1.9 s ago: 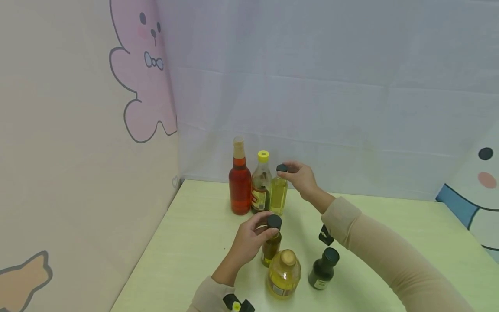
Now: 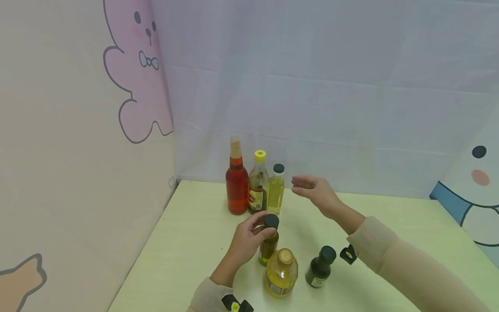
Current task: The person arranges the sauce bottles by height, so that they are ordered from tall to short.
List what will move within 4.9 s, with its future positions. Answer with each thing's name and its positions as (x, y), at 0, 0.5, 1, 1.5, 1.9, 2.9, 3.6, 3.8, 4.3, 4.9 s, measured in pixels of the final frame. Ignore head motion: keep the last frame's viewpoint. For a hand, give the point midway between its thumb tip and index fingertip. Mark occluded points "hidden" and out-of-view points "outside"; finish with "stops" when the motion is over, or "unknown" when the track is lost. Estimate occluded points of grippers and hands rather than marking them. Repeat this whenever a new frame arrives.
right hand: (290, 183) (297, 190) (301, 199) (308, 211) (311, 217) (323, 245) (325, 251) stops

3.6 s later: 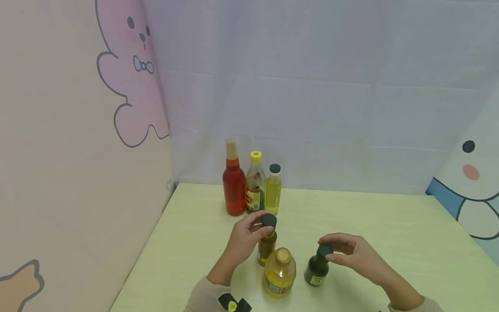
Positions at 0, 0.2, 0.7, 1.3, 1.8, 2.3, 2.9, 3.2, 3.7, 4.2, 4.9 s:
slim olive oil bottle with black cap: (267, 244) (267, 243) (269, 242) (271, 235) (274, 227) (277, 221) (280, 215) (282, 211) (285, 205) (288, 200) (292, 196)
left hand: (270, 220) (270, 220) (271, 217) (273, 211) (277, 203) (280, 195) (283, 189) (285, 186) (288, 179) (291, 176) (297, 173)

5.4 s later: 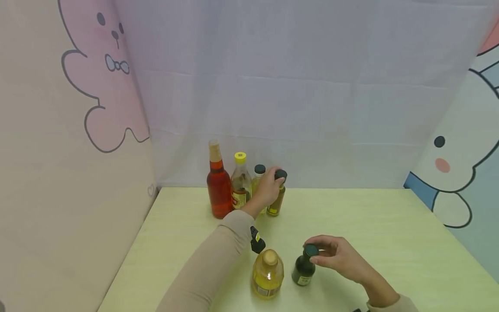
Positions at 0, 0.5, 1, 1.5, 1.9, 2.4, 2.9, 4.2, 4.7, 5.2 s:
left hand: (281, 173) (280, 173) (277, 171) (280, 169) (280, 169) (280, 171) (281, 178) (279, 208) (276, 215) (276, 229)

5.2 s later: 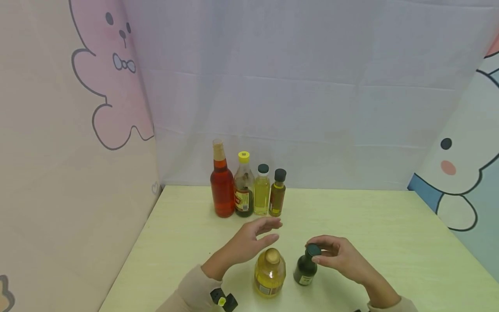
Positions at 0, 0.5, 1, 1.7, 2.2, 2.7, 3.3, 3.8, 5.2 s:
round yellow oil bottle with gold cap: (270, 273) (270, 273) (270, 273) (270, 273) (270, 273) (270, 269) (271, 261) (273, 253) (284, 228)
left hand: (278, 228) (277, 241) (276, 254) (274, 256) (274, 257) (274, 253) (275, 242) (277, 234) (289, 209)

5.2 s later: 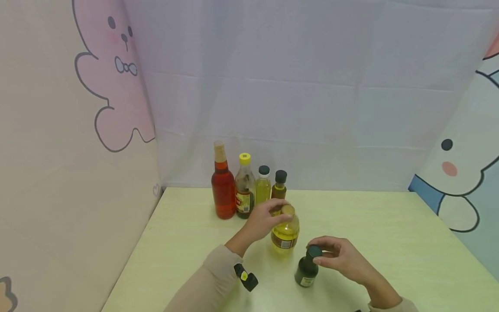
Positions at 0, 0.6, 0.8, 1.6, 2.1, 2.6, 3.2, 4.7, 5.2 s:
round yellow oil bottle with gold cap: (285, 230) (290, 223) (292, 220) (296, 216) (297, 213) (298, 211) (298, 208) stops
left hand: (290, 210) (295, 203) (296, 202) (301, 198) (302, 195) (304, 191) (302, 190) (300, 187) (300, 186)

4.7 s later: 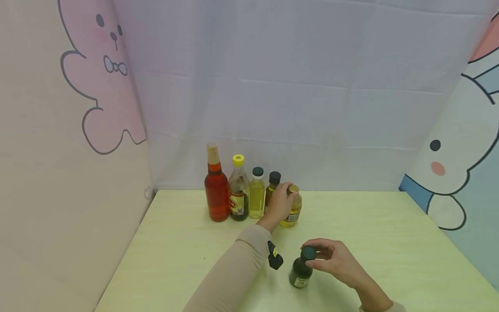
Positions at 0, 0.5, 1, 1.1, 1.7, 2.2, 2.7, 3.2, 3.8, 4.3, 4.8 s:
small dark green bottle: (302, 268) (302, 268) (304, 258) (304, 256) (309, 239) (313, 228) (313, 219) (312, 213) (310, 209) stops
right hand: (304, 256) (305, 255) (307, 241) (308, 238) (312, 222) (314, 210) (314, 202) (313, 196) (312, 192) stops

